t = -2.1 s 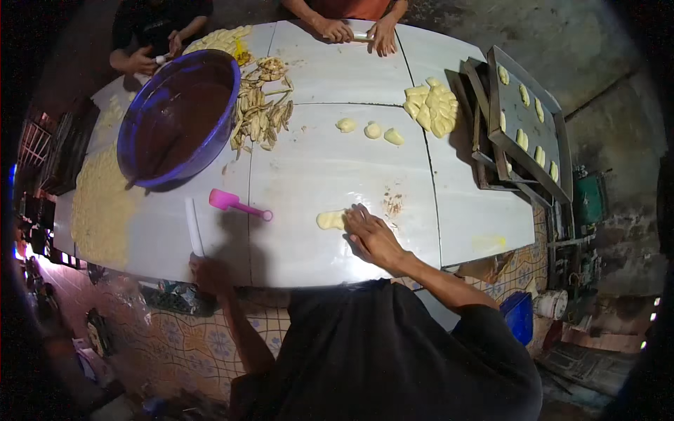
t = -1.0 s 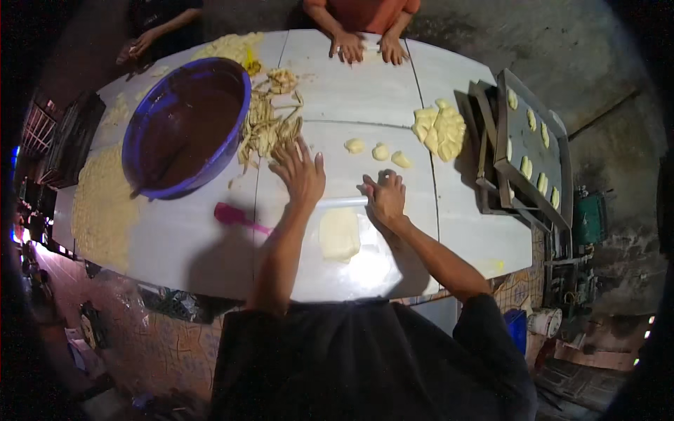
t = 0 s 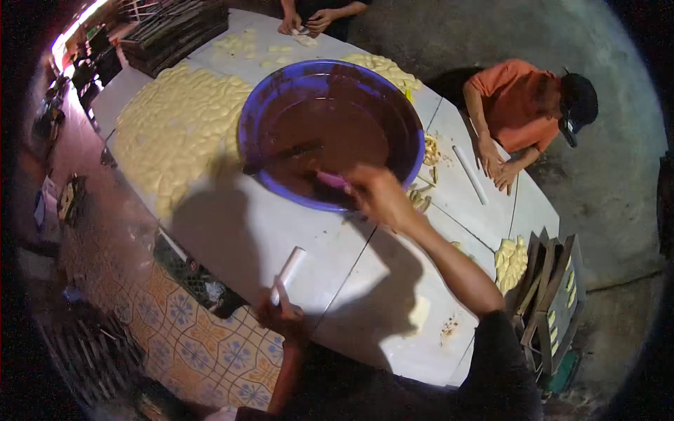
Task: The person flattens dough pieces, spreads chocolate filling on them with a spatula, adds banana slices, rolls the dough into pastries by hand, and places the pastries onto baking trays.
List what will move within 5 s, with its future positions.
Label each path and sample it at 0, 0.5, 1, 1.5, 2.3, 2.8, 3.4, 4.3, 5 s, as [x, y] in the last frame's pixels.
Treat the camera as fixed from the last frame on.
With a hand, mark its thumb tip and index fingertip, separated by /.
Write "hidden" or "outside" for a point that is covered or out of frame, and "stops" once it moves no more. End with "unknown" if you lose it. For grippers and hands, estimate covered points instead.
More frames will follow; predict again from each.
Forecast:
white rolling pin: [284, 280] [288, 275] [295, 259] [287, 267] [292, 267] [306, 269] [289, 281] stops
pink plastic spatula: [345, 186] [366, 184] [429, 333] [428, 330] [337, 283] stops
left hand: [287, 300]/[276, 278] [292, 291]/[281, 276] [282, 274]/[280, 261] [281, 282]/[278, 263] [285, 280]/[283, 263] [307, 291]/[303, 269] [390, 324]/[399, 316] [390, 315]/[397, 305] [402, 314]/[404, 312]
right hand: [350, 186]/[343, 175] [353, 192]/[351, 193] [416, 341]/[415, 323] [420, 331]/[417, 325] [410, 302]/[404, 291] [420, 320]/[420, 315] [426, 321]/[426, 314] [410, 309]/[407, 298] [418, 318]/[420, 312]

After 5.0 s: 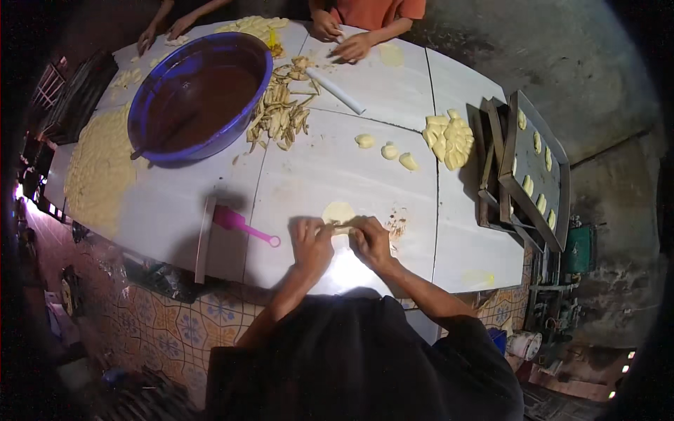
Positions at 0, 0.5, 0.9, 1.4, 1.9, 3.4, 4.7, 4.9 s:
white rolling pin: [204, 241] [204, 241] [204, 241] [204, 241] [204, 241] [204, 241] [201, 221] [196, 229]
pink plastic spatula: [243, 226] [243, 226] [243, 226] [243, 226] [243, 226] [243, 226] [410, 267] [424, 228]
pale yellow dough piece: [339, 221] [338, 216] [336, 192] [347, 215] [345, 276] stops
left hand: [331, 231]/[331, 228] [327, 229]/[331, 216] [332, 178]/[313, 157] [325, 216]/[331, 197] [334, 281]/[343, 264] [240, 257]/[237, 248] [215, 243]/[196, 236] [219, 240]/[197, 229]
right hand: [352, 229]/[350, 222] [350, 227]/[349, 218] [339, 181]/[350, 162] [357, 222]/[351, 208] [415, 236]/[421, 213] [280, 109]/[249, 89] [397, 258]/[395, 252] [417, 220]/[418, 222]

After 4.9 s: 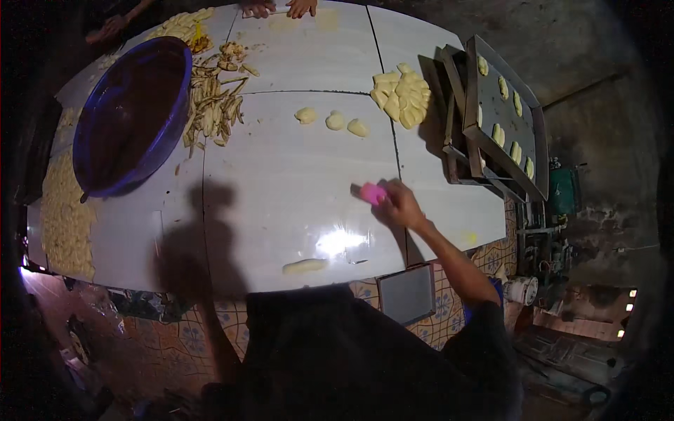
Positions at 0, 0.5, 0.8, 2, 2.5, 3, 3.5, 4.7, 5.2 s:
white rolling pin: [159, 249] [166, 236] [160, 251] [166, 246] [167, 252] [167, 252] [167, 252] [295, 238] [293, 168]
pink plastic spatula: [388, 200] [380, 260] [408, 302] [178, 198] stops
pale yellow dough piece: [358, 127] [358, 127] [358, 127] [358, 127] [357, 130] [297, 214] [302, 233] [299, 217] [296, 205]
left hand: [185, 253]/[161, 248] [189, 247]/[170, 242] [186, 254]/[163, 247] [181, 248]/[164, 248] [214, 247]/[196, 235] [288, 213]/[288, 201] [312, 238]/[301, 202] [275, 247]/[275, 230] [276, 130]/[258, 109]
right hand: [380, 191]/[383, 191] [380, 260]/[371, 256] [405, 299]/[402, 297] [308, 187]/[317, 158] [344, 135]/[352, 123] [315, 205]/[314, 180] [306, 239]/[299, 212] [334, 239]/[327, 221] [325, 152]/[326, 140]

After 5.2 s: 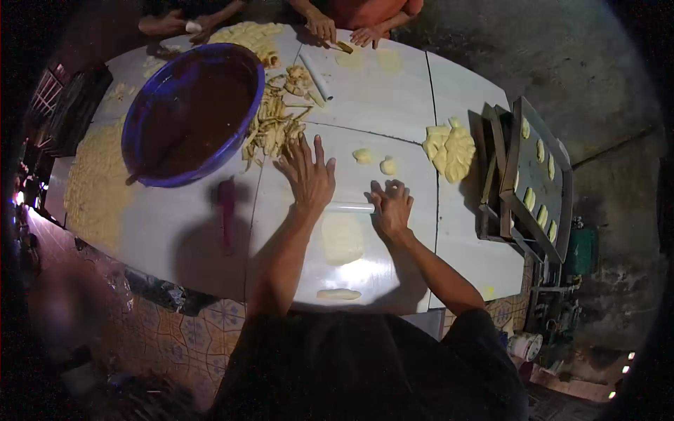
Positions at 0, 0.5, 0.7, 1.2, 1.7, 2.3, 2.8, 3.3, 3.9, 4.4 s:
white rolling pin: [345, 207] [238, 267] [194, 266] [180, 264] [181, 253] [195, 258] [202, 256] [194, 263] [193, 262] [317, 296]
pink plastic spatula: [226, 209] [226, 209] [221, 210] [223, 228] [206, 142] [235, 166] [367, 255] [270, 214] [243, 201] [243, 201]
banana slice: hidden hidden hidden hidden hidden hidden hidden hidden [302, 157] [336, 231]
left hand: [331, 166]/[317, 142] [250, 280]/[236, 262] [218, 279]/[201, 264] [219, 279]/[199, 258] [211, 271]/[203, 264] [217, 269]/[206, 255] [195, 265]/[183, 255] [205, 265]/[195, 254] [208, 267]/[194, 255] [323, 234]/[324, 223]
right hand: [372, 194]/[373, 183] [241, 205]/[252, 186] [233, 211]/[231, 182] [242, 226]/[232, 215] [218, 155]/[220, 153] [248, 165]/[252, 172] [353, 265]/[349, 246] [278, 219]/[275, 213] [309, 156]/[308, 153] [349, 228]/[347, 226]

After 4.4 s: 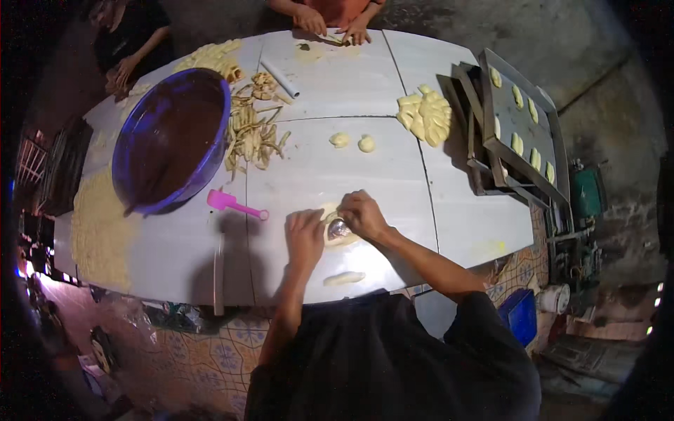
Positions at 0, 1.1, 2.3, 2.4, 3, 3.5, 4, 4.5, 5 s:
white rolling pin: [219, 275] [219, 275] [219, 275] [219, 275] [259, 282] [293, 287] [241, 270] stops
pale yellow dough piece: [344, 279] [344, 279] [346, 279] [339, 284] [510, 145] [495, 102] stops
pale yellow dough piece: [337, 226] [334, 220] [344, 271] [338, 276] [511, 141] [499, 102] stops
pale yellow dough piece: [366, 143] [366, 143] [366, 143] [366, 143] [366, 143] [366, 143] [366, 143] [347, 218] [348, 241]
left hand: [320, 222]/[320, 211] [325, 232]/[323, 216] [328, 282]/[327, 265] [326, 284]/[321, 267] [346, 234]/[334, 220] [306, 274]/[292, 254] [243, 249]/[230, 237] [337, 233]/[337, 218] [363, 262]/[347, 226]
right hand: [345, 211]/[343, 209] [346, 227]/[340, 215] [359, 281]/[351, 251] [346, 286]/[334, 262] [506, 140]/[497, 134] [466, 133]/[473, 114] [318, 267]/[308, 255] [345, 211]/[342, 205] [352, 255]/[348, 233]

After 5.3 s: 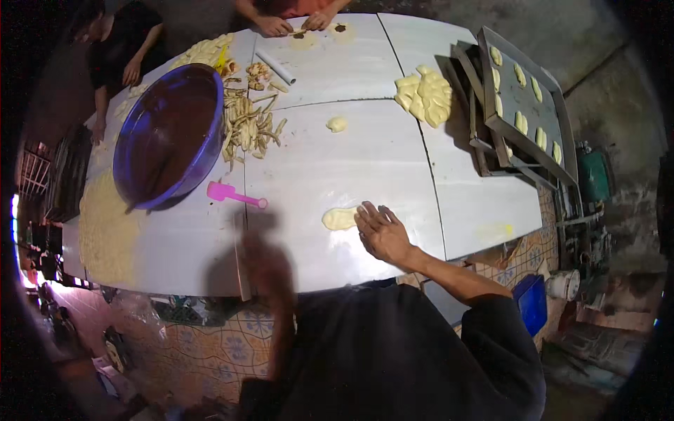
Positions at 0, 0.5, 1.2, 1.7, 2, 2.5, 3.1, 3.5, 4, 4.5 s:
white rolling pin: [242, 261] [335, 222] [347, 183] [231, 259] [225, 268] [221, 270] [220, 257] [215, 264] [216, 267] [217, 255]
pink plastic spatula: [234, 196] [234, 196] [234, 196] [235, 186] [228, 217] [204, 149] [373, 217] [386, 236] [250, 218] [250, 218]
banana slice: hidden hidden hidden hidden hidden hidden hidden hidden [275, 140] [342, 207]
left hand: [289, 250]/[261, 233] [321, 231]/[327, 217] [340, 160]/[326, 135] [240, 270]/[226, 252] [235, 271]/[221, 259] [235, 266]/[225, 260] [227, 264]/[215, 255] [219, 266]/[208, 255] [230, 268]/[215, 257] [282, 216]/[273, 201]
right hand: [365, 231]/[359, 212] [368, 225]/[366, 211] [365, 158]/[366, 150] [241, 193]/[243, 180] [239, 214]/[230, 210] [210, 158]/[209, 155] [372, 231]/[358, 215] [379, 241]/[371, 233] [277, 140]/[279, 136] [352, 203]/[343, 197]

